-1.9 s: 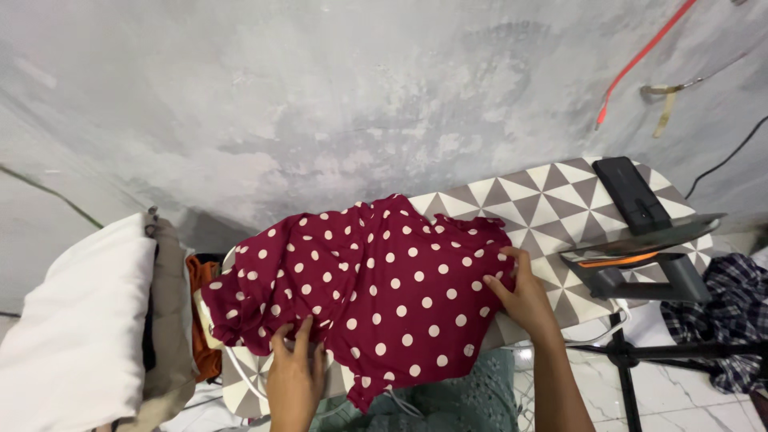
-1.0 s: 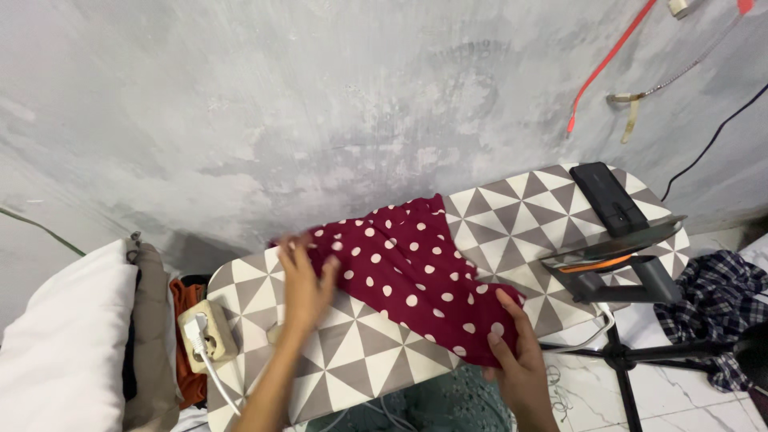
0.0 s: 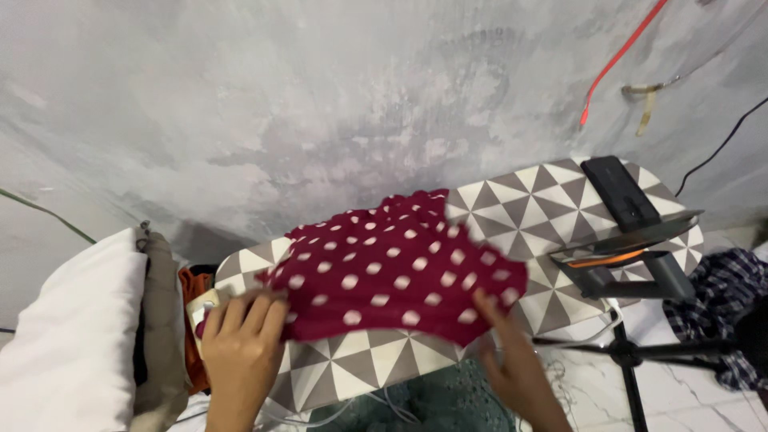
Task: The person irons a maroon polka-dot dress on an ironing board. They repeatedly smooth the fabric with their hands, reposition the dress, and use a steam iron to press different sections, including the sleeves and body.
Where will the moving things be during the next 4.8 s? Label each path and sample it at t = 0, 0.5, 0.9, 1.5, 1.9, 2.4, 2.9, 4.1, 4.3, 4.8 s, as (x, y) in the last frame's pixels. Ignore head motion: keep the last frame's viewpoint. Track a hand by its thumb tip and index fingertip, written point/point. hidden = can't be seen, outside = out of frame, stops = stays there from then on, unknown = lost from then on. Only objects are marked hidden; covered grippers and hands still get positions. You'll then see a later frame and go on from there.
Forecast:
maroon polka-dot dress: (378, 274) (346, 280) (349, 284) (348, 285) (349, 286) (351, 288) (349, 292) (349, 282) stops
left hand: (276, 322)/(279, 303) (412, 358)/(397, 303) (442, 378)/(431, 311) (441, 376)/(436, 316) (440, 375)/(430, 314) (447, 383)/(445, 334) (401, 363)/(402, 355) (426, 302)/(436, 276) (433, 304)/(439, 276) (438, 309)/(445, 278)
right hand: (480, 345)/(477, 300) (467, 311)/(479, 298) (473, 304)/(481, 306) (468, 295)/(470, 268) (440, 280)/(438, 267) (447, 255)/(454, 256) (429, 213)/(441, 220) (440, 315)/(436, 294) (452, 260)/(462, 262) (454, 245)/(466, 245)

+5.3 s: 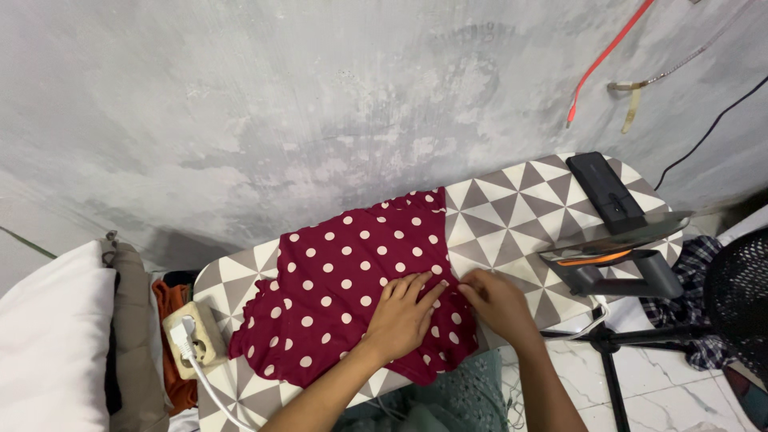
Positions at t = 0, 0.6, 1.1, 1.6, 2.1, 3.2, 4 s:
maroon polka-dot dress: (346, 284) (354, 287) (340, 293) (330, 291) (322, 291) (327, 292) (297, 298)
gray and orange steam iron: (613, 257) (615, 255) (451, 228) (428, 215) (390, 256) (424, 227) (359, 273)
left hand: (431, 313)/(441, 283) (398, 363)/(409, 349) (357, 365)/(374, 353) (328, 377)/(342, 365) (335, 379)/(347, 365) (267, 363)/(276, 326) (248, 363)/(251, 343)
right hand: (463, 288)/(468, 285) (640, 278)/(649, 269) (444, 238)/(463, 222) (410, 223)/(427, 206) (383, 283)/(392, 261) (404, 236)/(416, 225) (335, 292)/(344, 276)

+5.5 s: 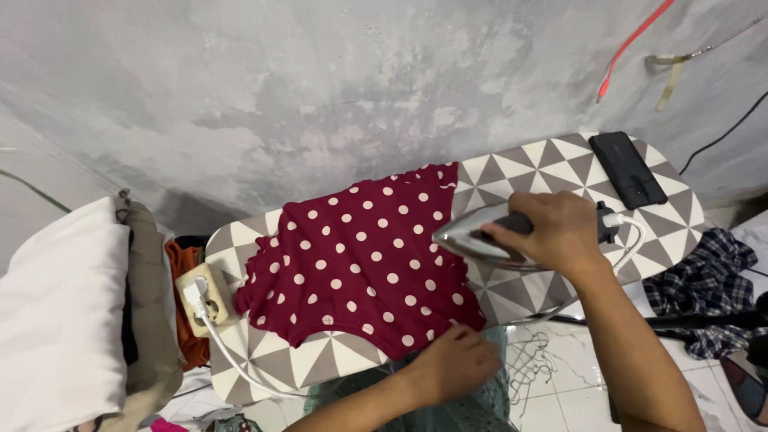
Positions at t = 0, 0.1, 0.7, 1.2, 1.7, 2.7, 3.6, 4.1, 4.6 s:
maroon polka-dot dress: (360, 264) (360, 264) (368, 261) (363, 260) (364, 263) (368, 263) (376, 266) stops
gray and orange steam iron: (518, 235) (518, 242) (505, 301) (491, 312) (504, 302) (548, 287) (660, 218) stops
left hand: (481, 373)/(491, 366) (476, 388)/(485, 380) (387, 345)/(392, 330) (378, 344)/(381, 332) (389, 331)/(379, 332) (389, 331)/(381, 334) (385, 335)/(369, 314) (507, 335)/(499, 286) (502, 328)/(501, 287)
right hand: (485, 226)/(519, 217) (483, 242)/(514, 227) (465, 297)/(483, 277) (449, 323)/(467, 309) (456, 285)/(477, 268) (506, 252)/(533, 250) outside/(767, 275) (588, 260)/(573, 220) (566, 249)/(551, 219)

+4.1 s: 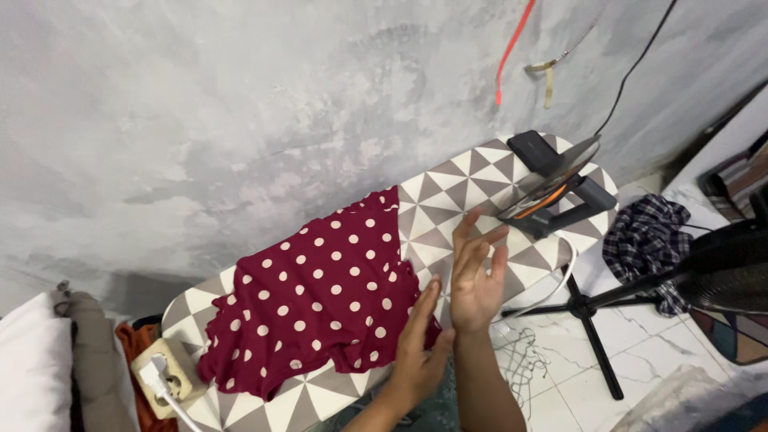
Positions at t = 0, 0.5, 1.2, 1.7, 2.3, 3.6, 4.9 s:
maroon polka-dot dress: (314, 300) (314, 300) (314, 300) (300, 290) (150, 197) (342, 287) (371, 317)
left hand: (452, 329)/(434, 286) (444, 324)/(431, 287) (447, 342)/(418, 290) (371, 293)/(370, 288) outside (174, 425)/(165, 425) outside
right hand: (506, 240)/(475, 210) (481, 236)/(453, 214) (496, 239)/(469, 225) (395, 249)/(378, 219) (372, 138)/(374, 139) (514, 305)/(504, 283) (633, 289)/(632, 287)

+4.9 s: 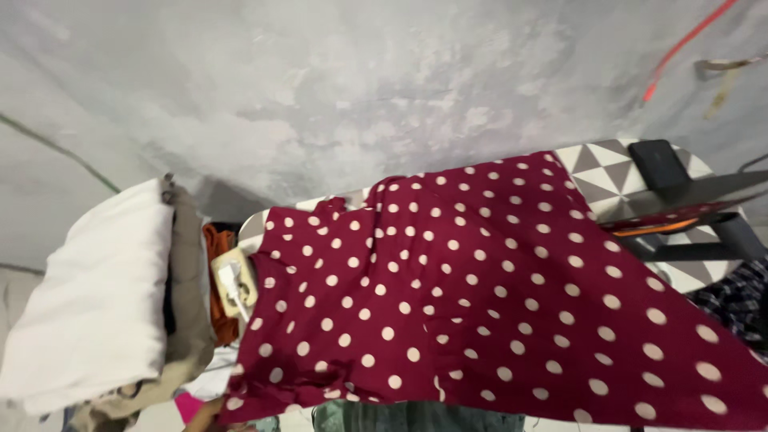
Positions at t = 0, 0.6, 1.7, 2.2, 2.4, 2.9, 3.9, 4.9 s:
maroon polka-dot dress: (444, 294) (450, 256) (453, 257) (425, 263) (400, 267) (416, 271) (380, 154) (357, 140)
left hand: (249, 397)/(230, 385) (281, 275)/(255, 245) (186, 295)/(155, 260) (155, 283)/(118, 264) (170, 306)/(130, 283) (147, 295)/(126, 280) (80, 144)/(8, 124) (63, 139)/(55, 150)
right hand: (743, 362)/(742, 360) (670, 301)/(698, 293) (730, 350)/(730, 353) (635, 265)/(645, 260) (592, 322)/(616, 294) (611, 337)/(635, 320) outside outside

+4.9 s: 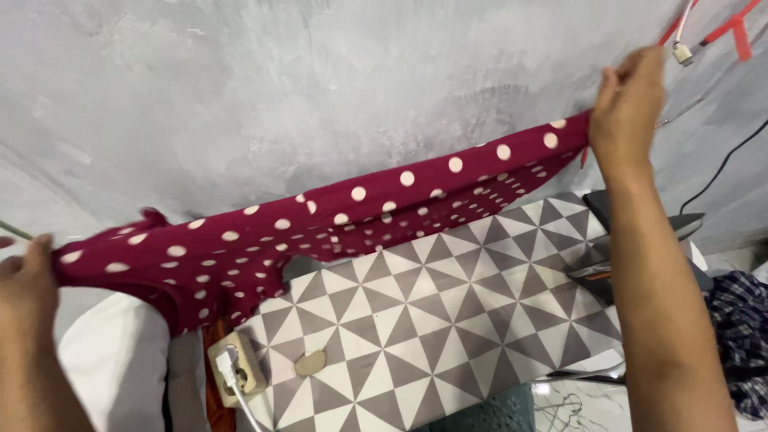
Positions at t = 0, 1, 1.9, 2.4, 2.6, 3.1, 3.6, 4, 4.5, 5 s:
maroon polka-dot dress: (336, 222) (360, 313) stops
gray and orange steam iron: (596, 266) (596, 266) (493, 343) (533, 308) (522, 302) (421, 306) (523, 268) (425, 296) (417, 297) (523, 302)
left hand: (48, 250)/(39, 260) (406, 368)/(400, 327) (381, 361)/(360, 318) (381, 360)/(354, 319) (382, 362)/(351, 317) (365, 356)/(328, 323) (365, 357)/(328, 324) (340, 355)/(313, 324) (340, 358)/(315, 329) (346, 410)/(329, 384)
right hand: (608, 80)/(621, 75) (677, 327)/(709, 326) (465, 353)/(485, 329) (503, 285)/(528, 280) (497, 288)/(517, 278) (390, 318)/(408, 296) (494, 252)/(515, 243) (397, 314)/(409, 288) (393, 308)/(406, 284) (498, 301)/(521, 287)

